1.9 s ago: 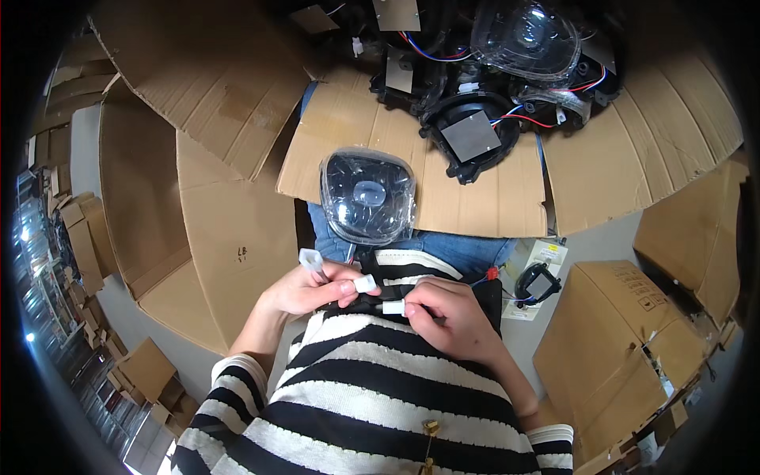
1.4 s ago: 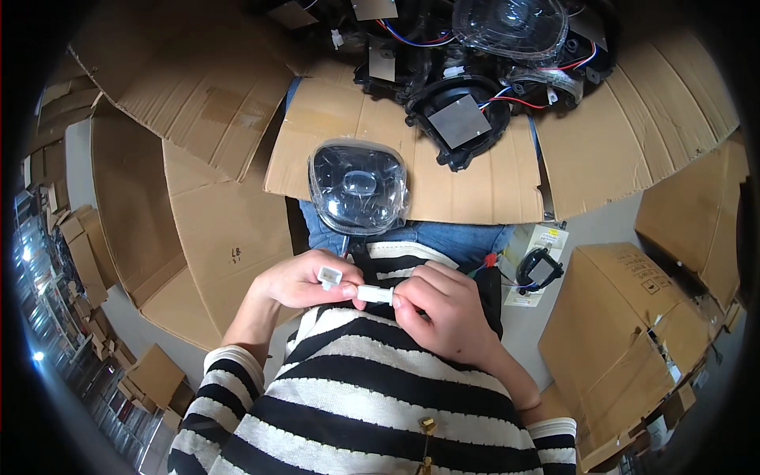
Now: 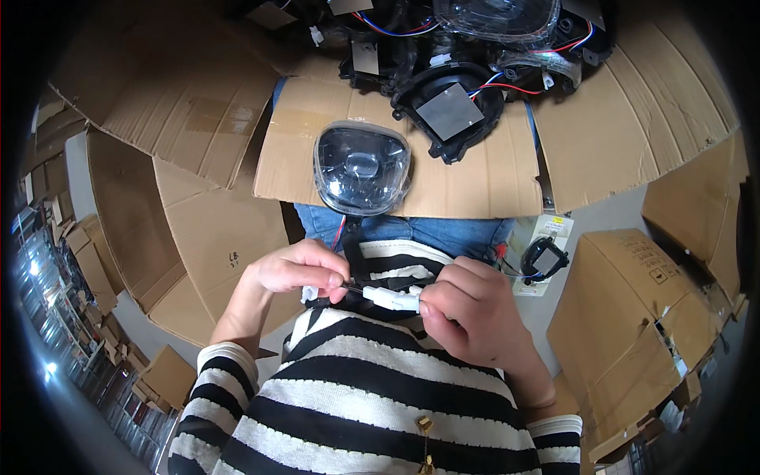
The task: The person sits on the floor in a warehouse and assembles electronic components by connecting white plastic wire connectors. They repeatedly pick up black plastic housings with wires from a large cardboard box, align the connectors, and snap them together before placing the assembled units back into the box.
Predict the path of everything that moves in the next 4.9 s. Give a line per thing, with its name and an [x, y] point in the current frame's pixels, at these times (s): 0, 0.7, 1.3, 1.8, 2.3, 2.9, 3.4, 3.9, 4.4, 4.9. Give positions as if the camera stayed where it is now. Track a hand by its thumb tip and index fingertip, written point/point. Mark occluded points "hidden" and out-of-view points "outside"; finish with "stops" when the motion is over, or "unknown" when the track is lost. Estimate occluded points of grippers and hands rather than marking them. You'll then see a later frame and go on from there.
black headlight with clear lens and wires: [362, 170] [206, 245] hidden hidden hidden hidden hidden hidden hidden hidden
black headlight with clear lens and wires: [449, 112] [449, 112] [449, 112] [454, 111] [359, 165] [365, 162] [363, 163] [368, 176] [364, 162] [367, 151]
white test connector with cable: [407, 304] [462, 285] [456, 284] [459, 292] [442, 287] [398, 302] [387, 279] [377, 279] [442, 261] [416, 306]
left hand: [339, 283]/[332, 301] [68, 331]/[67, 310] [145, 204]/[151, 195] [490, 108]/[485, 98] [324, 222]/[324, 206] [362, 251]/[371, 217] [368, 282]/[382, 268] [362, 303]/[326, 289] [353, 279]/[358, 280] [352, 281]/[365, 270]
right hand: [426, 309]/[433, 305] [479, 289]/[480, 291] [473, 288]/[476, 290] [480, 296]/[482, 298] [460, 293]/[463, 293] [417, 304]/[420, 304] [414, 281]/[416, 281] [403, 284]/[410, 283] [462, 264]/[462, 261] [432, 307]/[431, 303]

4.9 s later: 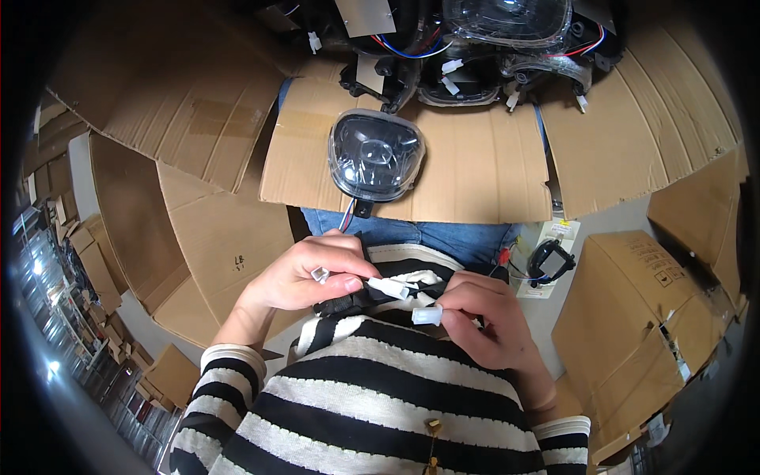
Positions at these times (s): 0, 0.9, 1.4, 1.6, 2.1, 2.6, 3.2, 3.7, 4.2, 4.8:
black headlight with clear lens and wires: [375, 156] [375, 154] [374, 154] [374, 155] [371, 154] [152, 275] hidden hidden hidden hidden
black headlight with clear lens and wires: [374, 20] [374, 20] [374, 20] [374, 20] [374, 20] [374, 20] [374, 20] [379, 15] [394, 187] [324, 154]
white test connector with cable: [426, 316] [423, 282] [411, 296] [416, 289] [424, 288] [414, 290] [412, 296] [442, 293] [460, 279] [405, 331]
left hand: [361, 290]/[374, 279] [368, 277]/[381, 266] [383, 291]/[396, 282] [386, 294]/[398, 285] [363, 291]/[376, 271] [62, 301]/[61, 295] [222, 144]/[223, 125] [377, 43]/[371, 38] [328, 209]/[336, 201] [278, 241]/[303, 217]
right hand: [443, 316]/[442, 313] [436, 287]/[429, 303] [427, 300]/[428, 303] [431, 297]/[434, 299] [446, 291]/[448, 291] [430, 296]/[425, 288] [431, 298]/[435, 294] [460, 296]/[463, 290] [476, 285]/[478, 279] [423, 330]/[425, 324]

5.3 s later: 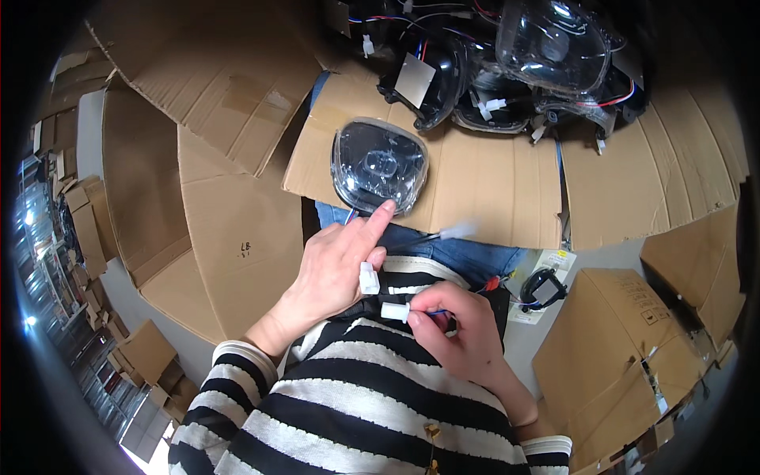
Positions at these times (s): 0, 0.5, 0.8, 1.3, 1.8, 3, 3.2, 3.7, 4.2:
black headlight with clear lens and wires: [379, 166] [388, 160] [389, 162] [389, 162] [390, 173] [282, 204] [146, 261] hidden hidden
white test connector with cable: [395, 312] [411, 281] [403, 289] [424, 274] [460, 294] [487, 294] [472, 291] [468, 284] [460, 290]
left hand: [379, 247]/[389, 205] [379, 234]/[381, 186] [382, 222]/[382, 179] [392, 237]/[410, 199] [375, 254]/[386, 242] [113, 270]/[111, 243] [64, 240]/[62, 230] [215, 145]/[218, 132] [432, 58]/[425, 62]
right hand: [411, 319]/[416, 314] [420, 292]/[427, 295] [416, 296]/[422, 299] [430, 279]/[432, 282] [475, 297]/[475, 297] [502, 298]/[504, 302] [488, 294]/[489, 296] [482, 287]/[483, 289] [473, 294]/[473, 296]

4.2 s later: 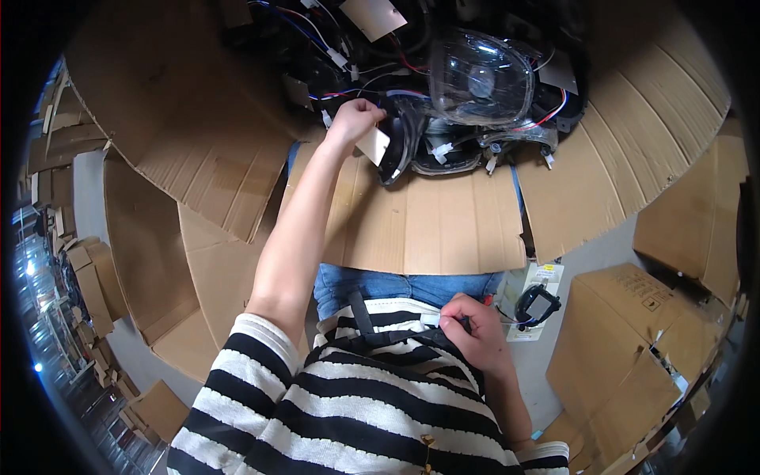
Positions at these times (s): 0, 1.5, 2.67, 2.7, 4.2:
black headlight with clear lens and wires: [386, 141] [382, 213] [386, 221] stops
white test connector with cable: [431, 319] [448, 336] [468, 335] [465, 336] [414, 341]
left hand: [383, 116]/[378, 120] [404, 304]/[417, 295] [384, 306]/[399, 298] [384, 309]/[398, 300] [395, 339]/[390, 353]
right hand: [444, 321]/[444, 322] [461, 337]/[464, 334] [479, 335]/[481, 335] [478, 335]/[479, 335] [431, 343]/[437, 340]

